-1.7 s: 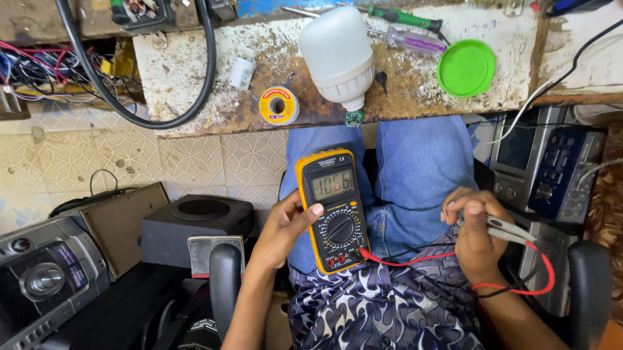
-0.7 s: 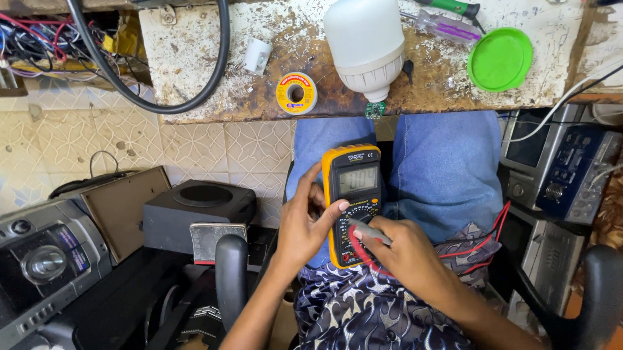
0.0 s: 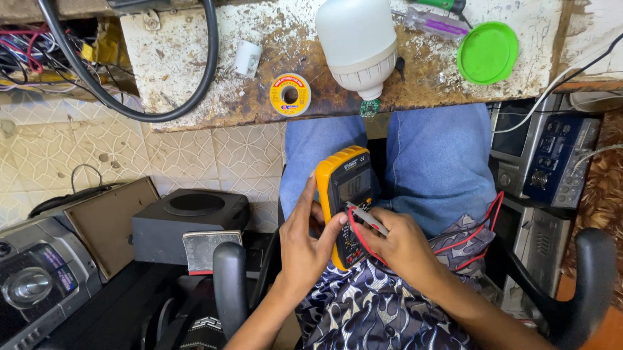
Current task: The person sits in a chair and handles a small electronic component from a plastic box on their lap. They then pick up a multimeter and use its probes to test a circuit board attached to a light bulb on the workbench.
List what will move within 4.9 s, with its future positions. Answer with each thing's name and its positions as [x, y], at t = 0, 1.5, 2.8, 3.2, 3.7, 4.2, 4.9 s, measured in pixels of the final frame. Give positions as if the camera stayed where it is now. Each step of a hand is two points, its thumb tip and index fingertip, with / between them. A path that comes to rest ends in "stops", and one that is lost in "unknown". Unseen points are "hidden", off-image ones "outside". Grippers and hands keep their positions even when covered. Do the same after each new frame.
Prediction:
grey test probe with red lead: [370, 222] [441, 297] [430, 247] [429, 246] [418, 238] [427, 220] [406, 249]
grey test probe with black lead: [370, 218] [364, 277] [314, 244] [312, 245] [289, 239] [286, 223] [308, 209]
left hand: [344, 218]/[311, 176] [377, 250]/[360, 230] [355, 221]/[357, 205] [355, 222]/[357, 205] [331, 217]/[328, 199] [309, 178]/[315, 165] [331, 181]/[316, 162]
right hand: [354, 228]/[370, 238] [407, 278]/[386, 230] [385, 220]/[382, 213] [388, 221]/[389, 212] [362, 225]/[359, 211] [386, 187]/[368, 185] [370, 253]/[367, 200]

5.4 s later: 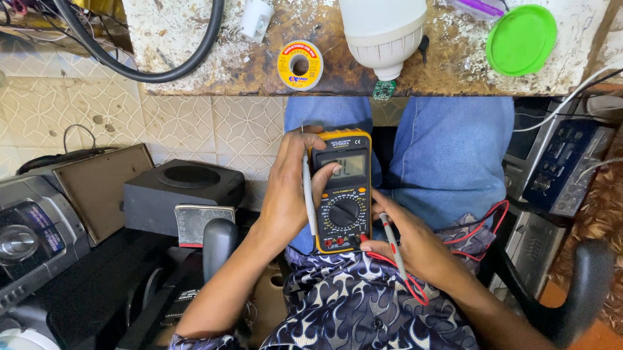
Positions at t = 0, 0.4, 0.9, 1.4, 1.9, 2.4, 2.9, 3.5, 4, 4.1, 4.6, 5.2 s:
grey test probe with red lead: [393, 245] [382, 249] [440, 276] [432, 277] [431, 275] [430, 273] [465, 219] [480, 131] [471, 134] [468, 134] [462, 138] [453, 143]
grey test probe with black lead: [309, 194] [305, 194] [284, 217] [308, 264] [309, 265] [309, 264] [302, 217] [341, 165] [329, 154] [331, 155] [330, 147] [333, 146]
left hand: [338, 165]/[321, 146] [330, 162]/[318, 149] [301, 195]/[309, 149] [354, 237]/[356, 234] [354, 237]/[356, 235] [352, 235]/[354, 235] [336, 186]/[337, 174] [364, 131]/[369, 123] [366, 123]/[369, 116] [367, 122]/[370, 114] [368, 118]/[369, 109] [369, 117]/[371, 108]
right hand: [361, 249]/[370, 186] [347, 246]/[363, 186] [408, 240]/[399, 203] [406, 262]/[395, 238] [404, 257]/[393, 235] [403, 257]/[391, 235] [437, 203]/[425, 175] [426, 112]/[431, 100] [418, 111]/[423, 100] [414, 113]/[419, 102] [409, 120]/[408, 109] [400, 121]/[399, 112]

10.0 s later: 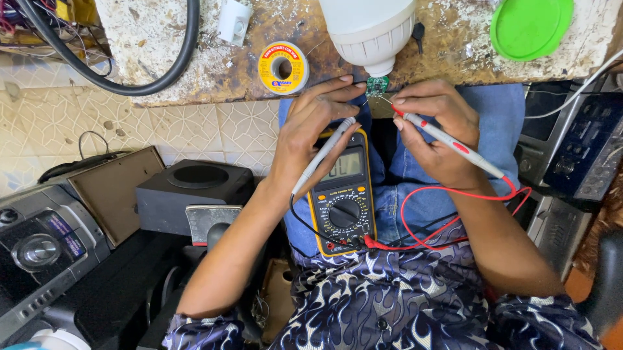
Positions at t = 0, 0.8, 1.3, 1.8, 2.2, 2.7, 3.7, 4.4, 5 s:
grey test probe with red lead: [449, 142] [446, 142] [446, 142] [453, 147] [443, 144] [444, 144] [446, 123] stops
right hand: [398, 112]/[397, 100] [394, 112]/[393, 100] [394, 112]/[393, 100] [392, 124]/[393, 112] [389, 118]/[387, 106] [386, 124]/[386, 109] [395, 123]/[393, 104] stops

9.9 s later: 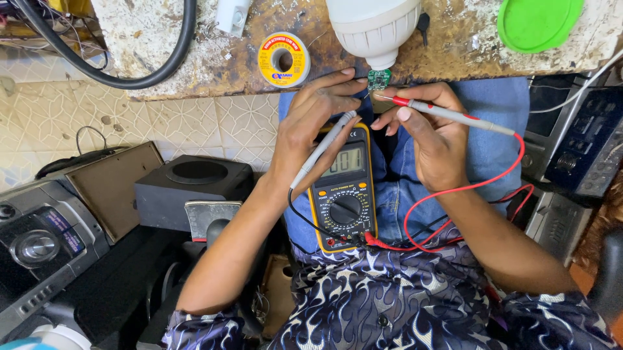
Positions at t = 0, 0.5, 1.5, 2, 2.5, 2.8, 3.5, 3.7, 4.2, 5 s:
grey test probe with red lead: [454, 117] [464, 121] [423, 155] stops
grey test probe with black lead: [323, 149] [319, 156] [390, 234] [383, 204] [383, 204] [383, 204] hidden hidden hidden hidden
small black component: [423, 23] [423, 23] [423, 23] [424, 21] [449, 76] [395, 160] [351, 171] [351, 174] [348, 173] [354, 165]
tiny metal piece: [227, 55] [227, 55] [227, 55] [219, 53] [220, 61] [226, 84] [335, 155] [333, 159] [342, 164] [349, 160]
left hand: [361, 116]/[364, 105] [364, 129]/[364, 116] [393, 236]/[413, 213] [211, 57]/[212, 44] [221, 65]/[217, 66] [229, 87]/[227, 85] [328, 167]/[333, 150] [330, 170]/[334, 156] [337, 171]/[342, 156] [347, 165]/[347, 153]
right hand: [402, 112]/[401, 96] [406, 116]/[406, 101] [444, 51]/[454, 16] [430, 31]/[432, 11] [448, 79]/[459, 74] [402, 170]/[400, 154] [358, 191]/[357, 171] [356, 184]/[353, 167] [356, 183]/[349, 172] [358, 178]/[356, 172]

